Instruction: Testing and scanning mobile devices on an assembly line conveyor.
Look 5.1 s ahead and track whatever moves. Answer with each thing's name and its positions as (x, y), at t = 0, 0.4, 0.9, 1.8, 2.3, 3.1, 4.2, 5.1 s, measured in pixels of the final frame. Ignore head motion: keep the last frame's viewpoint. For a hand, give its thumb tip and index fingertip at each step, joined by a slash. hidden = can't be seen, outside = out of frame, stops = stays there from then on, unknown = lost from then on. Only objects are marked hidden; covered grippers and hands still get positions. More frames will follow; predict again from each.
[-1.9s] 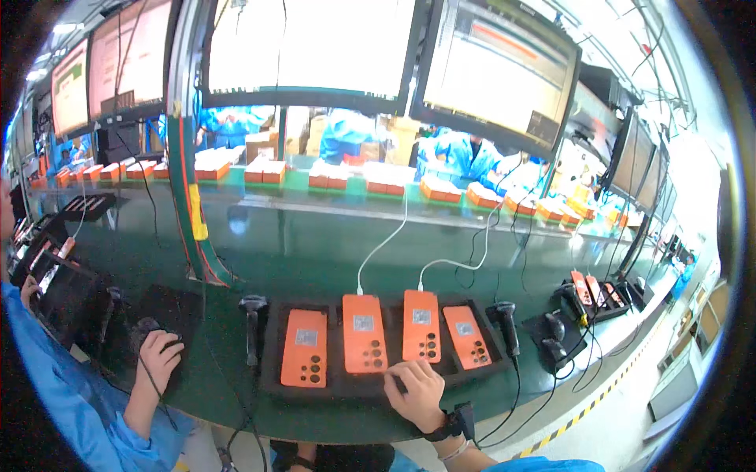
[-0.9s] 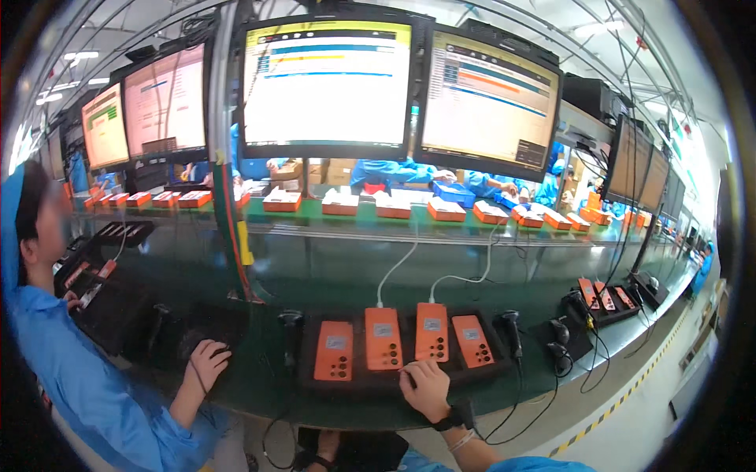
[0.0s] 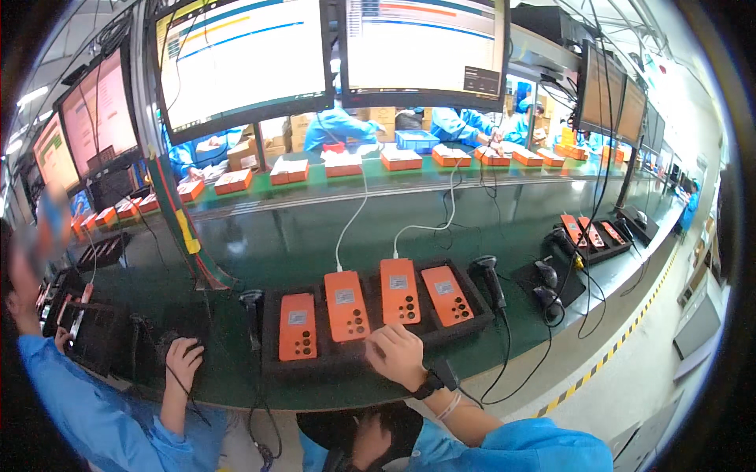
orange smartphone: (399, 291) (399, 291) (399, 291) (399, 291) (406, 293) (401, 303) (396, 317) (396, 317)
white charging cable: (441, 228) (441, 228) (441, 228) (441, 228) (428, 226) (423, 228) (462, 253) (462, 253)
left hand: (387, 432)/(375, 417) (430, 448)/(433, 433) (433, 431)/(430, 428) (185, 355)/(188, 343) (419, 410)/(423, 413) (404, 412)/(409, 417) (414, 408)/(420, 414) (453, 414)/(456, 421)
right hand: (372, 343)/(375, 341) (373, 343)/(374, 341) (376, 348)/(373, 344) (422, 305)/(423, 302) (396, 253)/(400, 263) (388, 248)/(389, 252) (338, 250)/(360, 261) (335, 261)/(355, 273)

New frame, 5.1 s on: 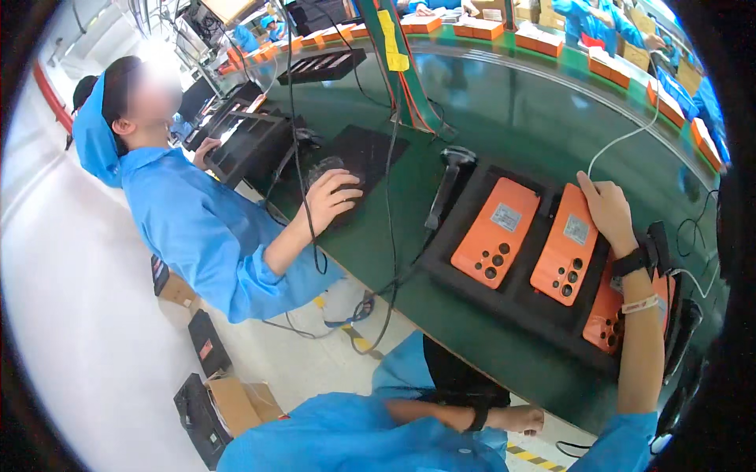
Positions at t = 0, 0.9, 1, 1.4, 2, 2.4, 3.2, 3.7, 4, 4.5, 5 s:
white charging cable: (632, 132) (630, 134) (630, 135) (606, 132) (617, 126) stops

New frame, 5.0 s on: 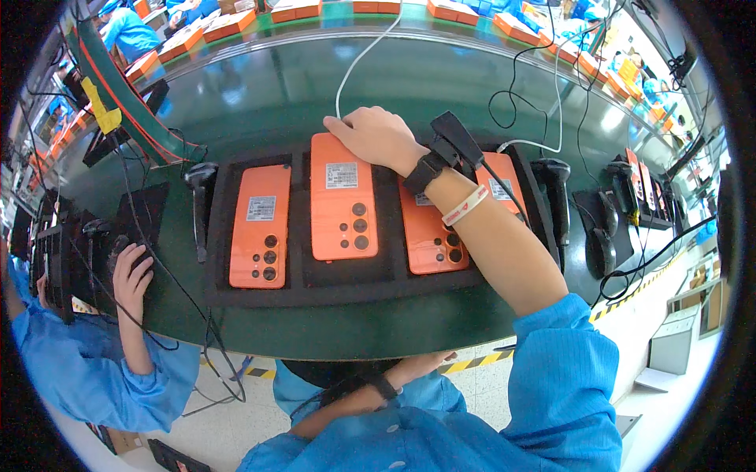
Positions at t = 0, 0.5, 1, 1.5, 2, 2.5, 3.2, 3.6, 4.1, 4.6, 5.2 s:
orange smartphone: (344, 195) (344, 195) (344, 196) (350, 197) (359, 197) (358, 192) (359, 194) (360, 198) (361, 199) (363, 205) (381, 222)
white charging cable: (365, 50) (365, 50) (366, 50) (384, 51) (393, 52) (398, 39) (401, 36) (398, 39) (400, 42) (404, 40) (415, 38)
left hand: (453, 349)/(454, 355) (454, 350)/(455, 355) (453, 349)/(454, 356) (452, 351)/(455, 346) (458, 338)/(459, 346) (460, 340)/(461, 346) (458, 341)/(458, 352) (458, 343)/(458, 352) (460, 344)/(460, 351) (458, 342)/(460, 348) (464, 338)/(461, 345)
right hand: (331, 123)/(353, 141) (332, 122)/(354, 142) (332, 122)/(353, 142) (337, 125)/(359, 145) (347, 127)/(364, 142) (345, 110)/(352, 129) (345, 111)/(350, 127) (343, 116)/(348, 131) (347, 116)/(355, 130) (349, 115)/(358, 124) (395, 96)/(417, 92)

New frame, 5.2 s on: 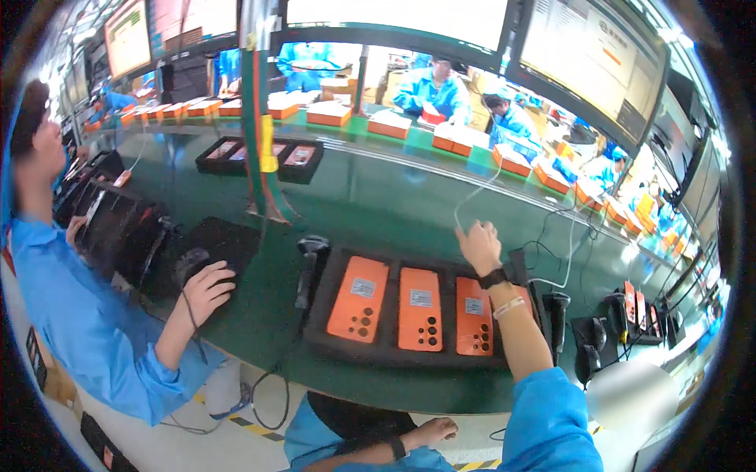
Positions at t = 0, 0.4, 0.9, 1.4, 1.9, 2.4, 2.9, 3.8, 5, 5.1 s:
white charging cable: (478, 190) (547, 214) stops
black foam tray of phones: (260, 157) (260, 157) (268, 159) (294, 161) (419, 204) (476, 266) (417, 331) stops
orange smartphone: (221, 150) (221, 150) (231, 150) (240, 157) (351, 192) (398, 222) (333, 296) stops
orange smartphone: (300, 156) (300, 156) (315, 156) (332, 152) (482, 201) (584, 284) (532, 325) stops
black barcode scanner: (556, 316) (556, 316) (556, 316) (556, 316) (556, 316) (556, 316) (556, 316) (588, 325) (571, 326) (570, 320)
left hand: (458, 428)/(453, 435) (461, 432)/(456, 438) (221, 321)/(228, 311) (223, 309)/(236, 303) (422, 455)/(428, 455) (342, 331)/(353, 314) (322, 341)/(313, 307) (537, 308)/(532, 266) (541, 297)/(530, 279) (540, 296)/(529, 279)
right hand: (455, 231)/(469, 230) (415, 184)/(426, 193) (318, 170)/(319, 171) (339, 167)/(340, 161) (495, 231)/(511, 217) (582, 336)/(599, 322) (579, 333)/(576, 314) (584, 329)/(584, 334) (570, 319)/(577, 321) (569, 302)/(578, 300)

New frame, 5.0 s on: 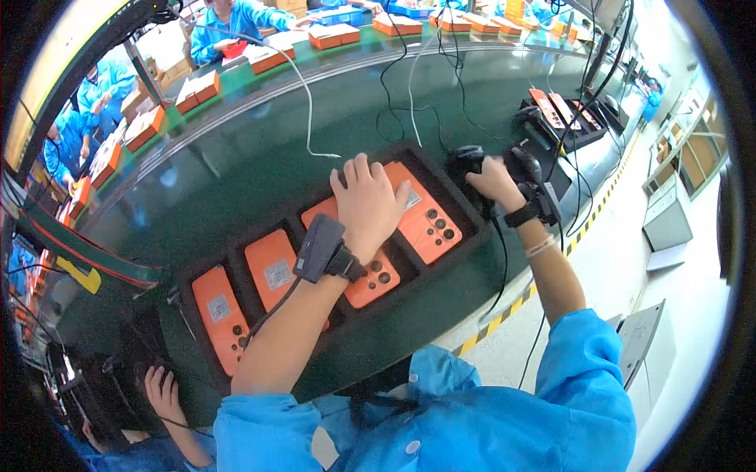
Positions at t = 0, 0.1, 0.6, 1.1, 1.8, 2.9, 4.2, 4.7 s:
white charging cable: (308, 100) (308, 100) (308, 100) (308, 100) (308, 100) (308, 100) (263, 156) (271, 149)
white charging cable: (411, 88) (411, 88) (414, 86) (434, 63) (466, 88) (442, 102) stops
orange smartphone: (422, 215) (422, 215) (427, 213) (447, 195) (462, 196) (432, 174) stops
black barcode scanner: (180, 307) (180, 307) (180, 307) (180, 307) (180, 307) (212, 278) (220, 331) (215, 321)
left hand: (403, 184)/(375, 171) (402, 183)/(376, 171) (400, 177)/(377, 166) (455, 146)/(428, 130) (475, 159)/(458, 147) (221, 290)/(209, 289) (214, 316)/(239, 320) (206, 307)/(230, 311)
right hand: (470, 173)/(482, 168) (456, 156)/(468, 145) (432, 119)/(428, 124) (478, 52)/(465, 63) (467, 132)/(464, 133) (273, 192)/(278, 162) (265, 256)/(255, 229) (256, 262)/(256, 227)

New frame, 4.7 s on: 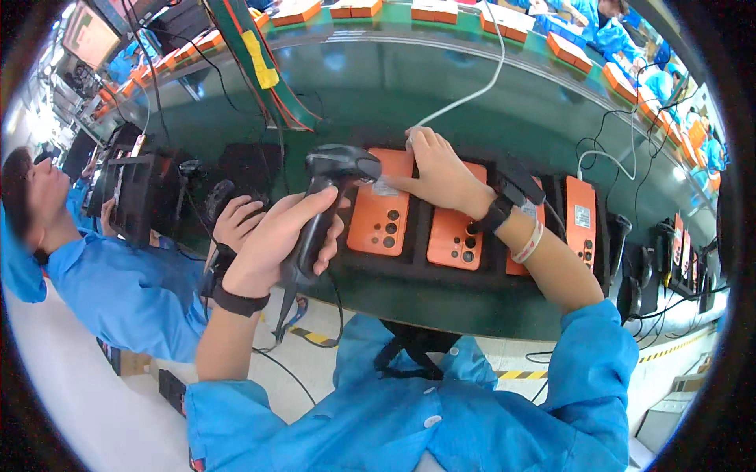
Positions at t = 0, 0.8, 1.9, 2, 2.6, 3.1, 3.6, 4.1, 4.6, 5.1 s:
white charging cable: (472, 96) (495, 96) (480, 92) (483, 85) (462, 76) stops
orange smartphone: (382, 203) (390, 200) (402, 212) (402, 207) (409, 183) stops
black barcode scanner: (321, 206) hidden (353, 173) (353, 173) (353, 173) (353, 173) (353, 173) (353, 173) hidden hidden
left hand: (325, 187)/(341, 207) (374, 175)/(348, 147) (395, 204)/(386, 171) (379, 191)/(363, 158) (397, 310)/(358, 246) (426, 334)/(400, 311) (463, 322)/(468, 293) (474, 327)/(476, 292) (475, 339)/(474, 303) (479, 312)/(476, 293)
right hand: (391, 181)/(412, 150) (407, 170)/(424, 152) (398, 167)/(397, 149) (402, 160)/(402, 141) (459, 253)/(442, 238) (456, 325)/(449, 317) (482, 313)/(487, 302) (488, 315)/(488, 301) (484, 322)/(486, 313) (473, 309)/(478, 299)

